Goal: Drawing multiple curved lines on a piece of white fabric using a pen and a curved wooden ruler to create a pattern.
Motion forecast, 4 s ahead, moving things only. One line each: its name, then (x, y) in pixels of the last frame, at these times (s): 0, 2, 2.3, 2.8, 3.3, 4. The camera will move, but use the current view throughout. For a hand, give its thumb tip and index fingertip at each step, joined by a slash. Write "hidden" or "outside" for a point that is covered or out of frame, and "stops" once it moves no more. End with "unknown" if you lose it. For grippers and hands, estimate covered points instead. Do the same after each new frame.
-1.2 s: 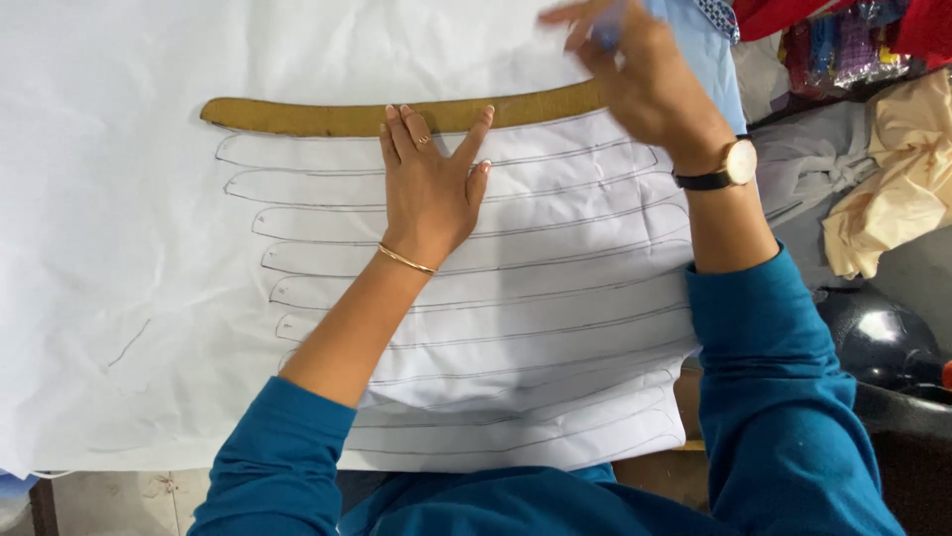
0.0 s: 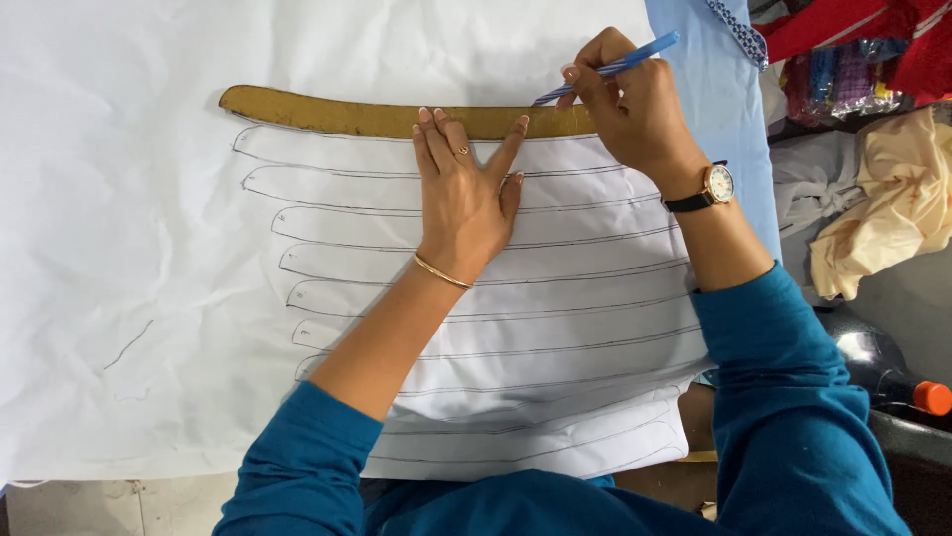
blue striped pen: (605, 70) (661, 79) (658, 82) (561, 78) (539, 66) (653, 130)
right hand: (567, 69)/(577, 84) (648, 61)/(649, 74) (647, 64)/(647, 85) (542, 65)/(543, 90) (518, 60)/(528, 91) (647, 125)/(637, 116)

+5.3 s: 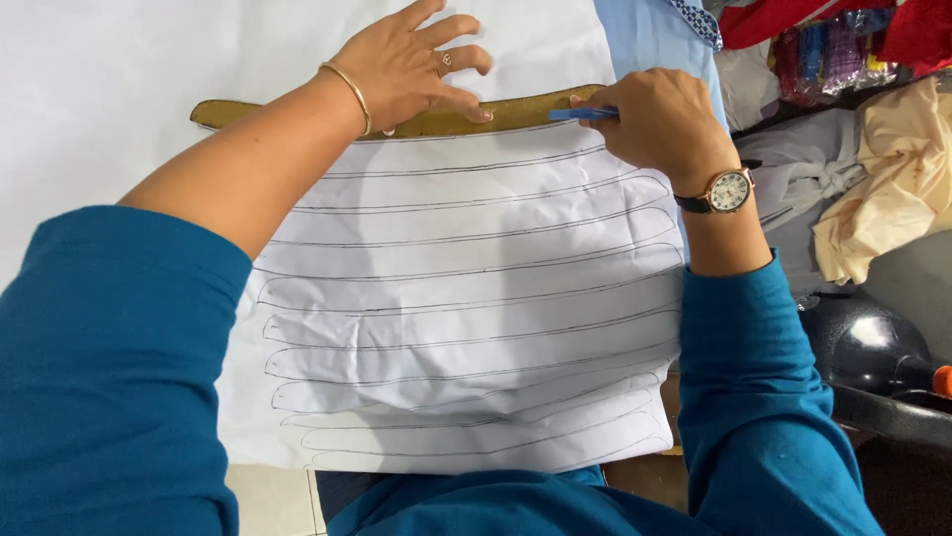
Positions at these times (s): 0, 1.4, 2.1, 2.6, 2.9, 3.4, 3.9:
blue striped pen: (607, 112) (505, 123) (625, 63) (531, 87) (552, 81) (574, 73) (614, 60)
left hand: (402, 103)/(485, 119) (387, 126)/(483, 113) (388, 117)/(489, 117) (388, 120)/(487, 118) (390, 118)/(488, 120) (390, 112)/(484, 120) (393, 100)/(487, 120)
right hand: (588, 117)/(587, 101) (479, 127)/(487, 124) (599, 57)/(611, 77) (509, 88)/(513, 100) (523, 83)/(529, 100) (550, 71)/(558, 89) (596, 75)/(595, 79)

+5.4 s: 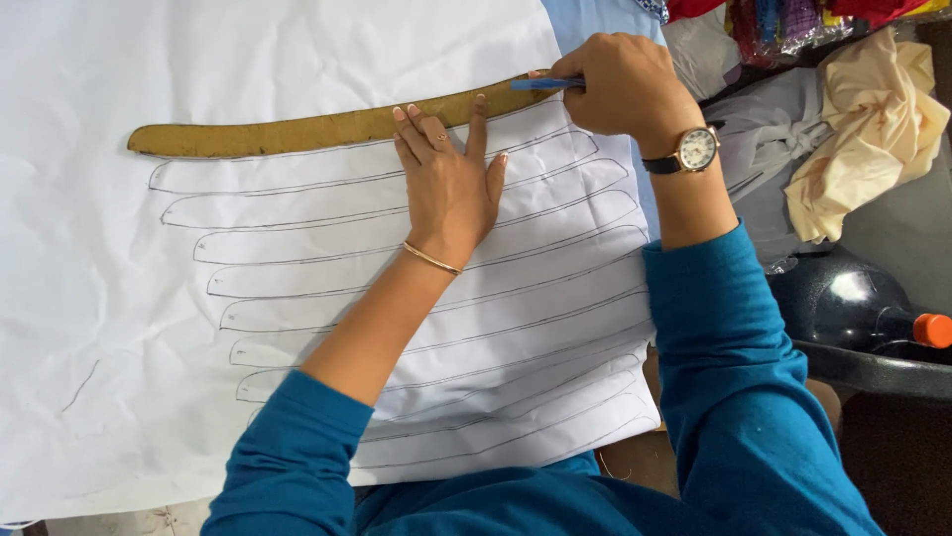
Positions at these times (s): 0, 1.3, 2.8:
blue striped pen: (568, 82) (536, 36) (463, 73)
right hand: (580, 86)/(548, 77) (508, 26)/(512, 54) (429, 74)/(436, 86)

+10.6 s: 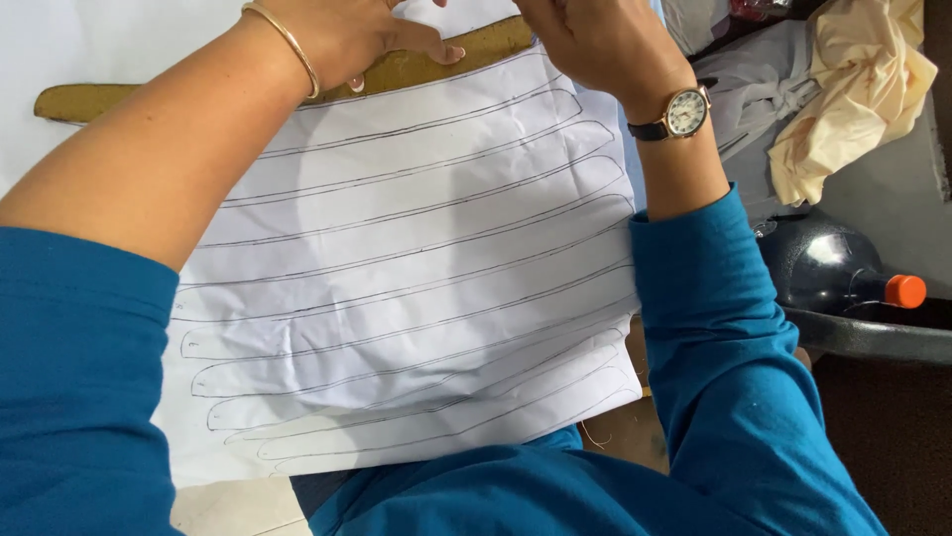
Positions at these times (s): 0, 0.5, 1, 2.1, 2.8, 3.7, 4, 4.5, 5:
curved wooden ruler: (324, 83) (311, 90) (316, 92) (138, 61) (23, 179) outside outside outside outside
blue striped pen: hidden (476, 27) (419, 75) hidden outside (42, 56) (53, 49) (42, 51) outside
left hand: (351, 47)/(448, 52) (340, 67)/(435, 63) (426, 97)/(432, 80) (113, 75)/(147, 11) (20, 170)/outside (41, 180)/outside (36, 179)/outside (37, 170)/outside (40, 170)/outside

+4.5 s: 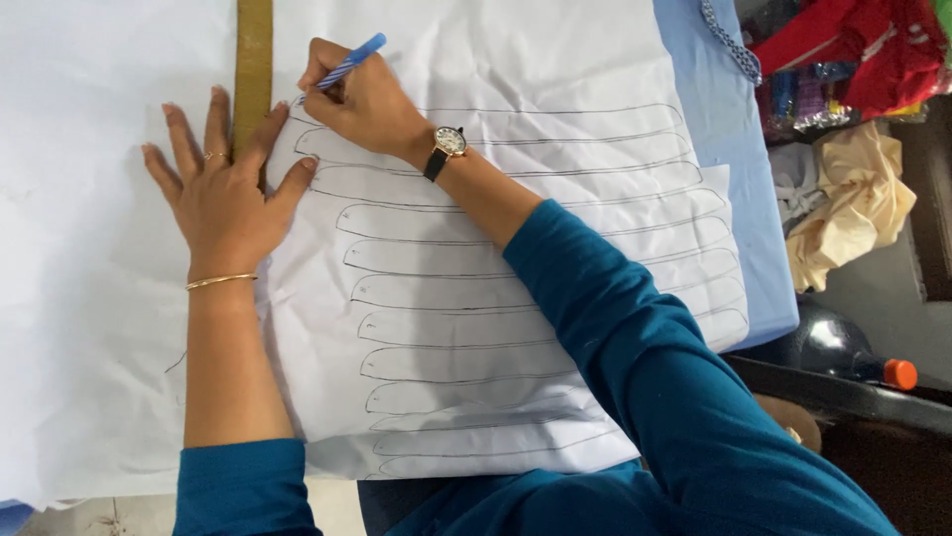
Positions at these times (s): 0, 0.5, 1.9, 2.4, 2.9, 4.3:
curved wooden ruler: (251, 127) (246, 119) (243, 105) (243, 105) (243, 105) (569, 155)
blue striped pen: (341, 70) (371, 36) (327, 70) (305, 69) (277, 109) (176, 79)
left hand: (312, 158)/(283, 105) (294, 159)/(255, 103) (277, 136)/(280, 117) (274, 137)/(280, 120) (246, 157)/(266, 143) (170, 135)/(173, 115)
right hand: (313, 94)/(312, 93) (325, 49)/(334, 57) outside/(321, 39) outside/(330, 33) (252, 68)/(261, 99) (500, 185)/(478, 137)

